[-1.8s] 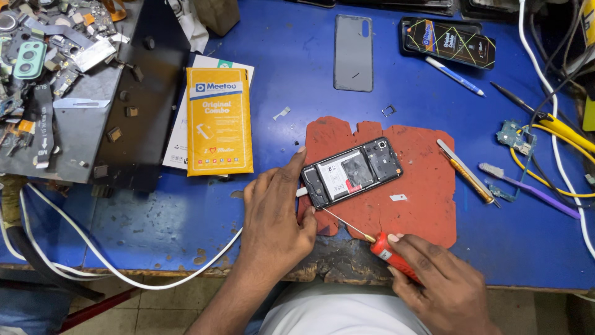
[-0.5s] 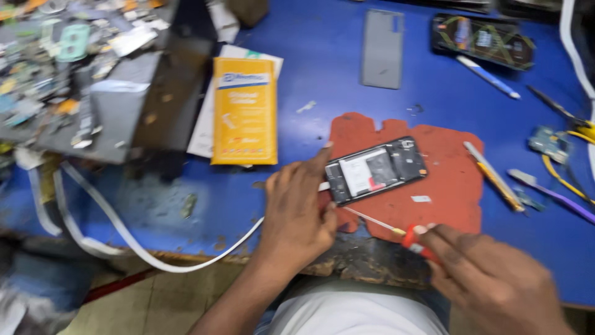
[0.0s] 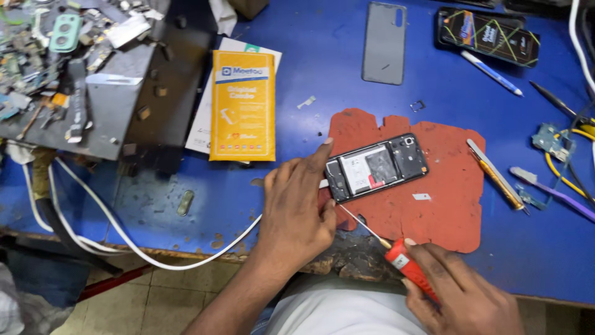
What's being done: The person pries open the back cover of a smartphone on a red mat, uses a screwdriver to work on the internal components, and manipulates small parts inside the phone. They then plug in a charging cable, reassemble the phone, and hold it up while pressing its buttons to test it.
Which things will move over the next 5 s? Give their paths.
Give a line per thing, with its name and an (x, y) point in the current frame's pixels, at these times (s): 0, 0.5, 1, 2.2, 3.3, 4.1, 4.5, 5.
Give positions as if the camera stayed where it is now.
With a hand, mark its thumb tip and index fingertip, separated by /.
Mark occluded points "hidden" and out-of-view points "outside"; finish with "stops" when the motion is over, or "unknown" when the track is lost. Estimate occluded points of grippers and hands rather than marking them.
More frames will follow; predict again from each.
black smartphone: (377, 167) (372, 167) (371, 167) (362, 166) (347, 162) (361, 166) (370, 171) (384, 173)
red-handled screwdriver: (405, 262) (388, 255) (375, 223) (524, 220) (521, 212) (551, 202) (563, 199) (558, 191)
white phone charging cable: (160, 265) (160, 265) (160, 265) (160, 265) (165, 272) (160, 269) (160, 269) (174, 259)
left hand: (328, 206)/(325, 141) (324, 207)/(319, 141) (325, 203)/(308, 136) (336, 196)/(325, 134) (288, 178)/(286, 157) (331, 192)/(330, 124) (344, 188)/(337, 167) (380, 224)/(378, 194)
right hand: (414, 285)/(417, 244) (387, 277)/(396, 234) (376, 252)/(385, 202) (483, 226)/(516, 200) (467, 215)/(490, 187) (505, 210)/(540, 187) (505, 216)/(537, 201) (398, 213)/(383, 191)

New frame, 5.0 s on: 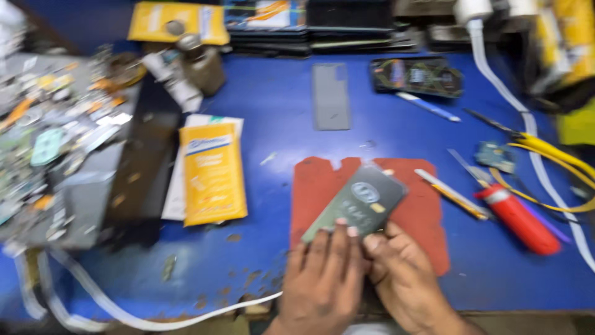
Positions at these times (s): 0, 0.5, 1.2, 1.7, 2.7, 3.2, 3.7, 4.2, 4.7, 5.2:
black smartphone: (355, 207) (384, 210) (384, 221) (390, 219) (391, 236) (392, 247) (383, 250) (328, 230) (331, 228) (337, 229)
small oval camera lens cover: (168, 268) (176, 265) (209, 260) (224, 261) (317, 202) (322, 192) stops
white phone charging cable: (163, 325) (228, 316) (234, 317) (240, 318) (183, 295) (181, 296) (192, 293) (200, 290) stops
left hand: (356, 258)/(348, 229) (194, 268)/(170, 265) (202, 275)/(201, 260) (229, 268)/(212, 261) (304, 208)/(305, 200) (282, 205)/(284, 201) (332, 269)/(331, 247) (328, 244)/(324, 228) (331, 242)/(328, 227) (336, 243)/(334, 230)
right hand: (375, 242)/(360, 222) (392, 234)/(382, 200) (392, 243)/(383, 213) (398, 242)/(389, 210) (398, 261)/(393, 231) (399, 272)/(394, 240) (392, 270)/(384, 239) (358, 256)/(365, 212) (361, 254)/(364, 218) (364, 254)/(372, 219)

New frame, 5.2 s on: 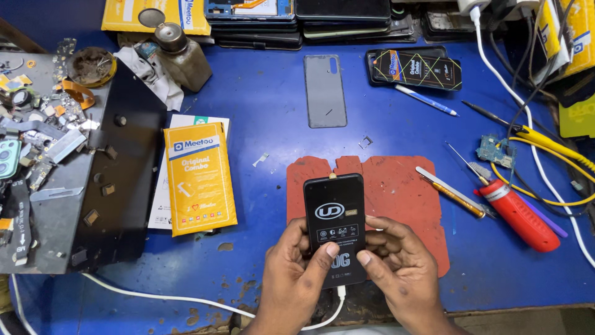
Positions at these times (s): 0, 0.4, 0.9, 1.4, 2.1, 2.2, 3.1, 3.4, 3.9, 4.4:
black smartphone: (335, 231) (333, 233) (333, 237) (337, 242) (315, 222) (306, 202) (315, 180) (312, 182) stops
white phone charging cable: (191, 299) (189, 300) (179, 299) (183, 300) (183, 301) (178, 307) (172, 289) stops
left hand: (334, 246)/(331, 232) (316, 233)/(320, 238) (319, 232)/(317, 225) (326, 222)/(322, 210) (269, 205)/(343, 198) (258, 191)/(336, 180) (274, 169)/(337, 174) (268, 168)/(344, 166) (267, 168)/(344, 164) (264, 165)/(342, 163)
right hand: (363, 256)/(370, 219) (362, 260)/(370, 218) (349, 266)/(342, 251) (352, 270)/(345, 252) (348, 253)/(338, 225) (363, 240)/(355, 216) (314, 242)/(309, 205) (329, 233)/(329, 197) (319, 243)/(315, 210) (352, 225)/(347, 198)

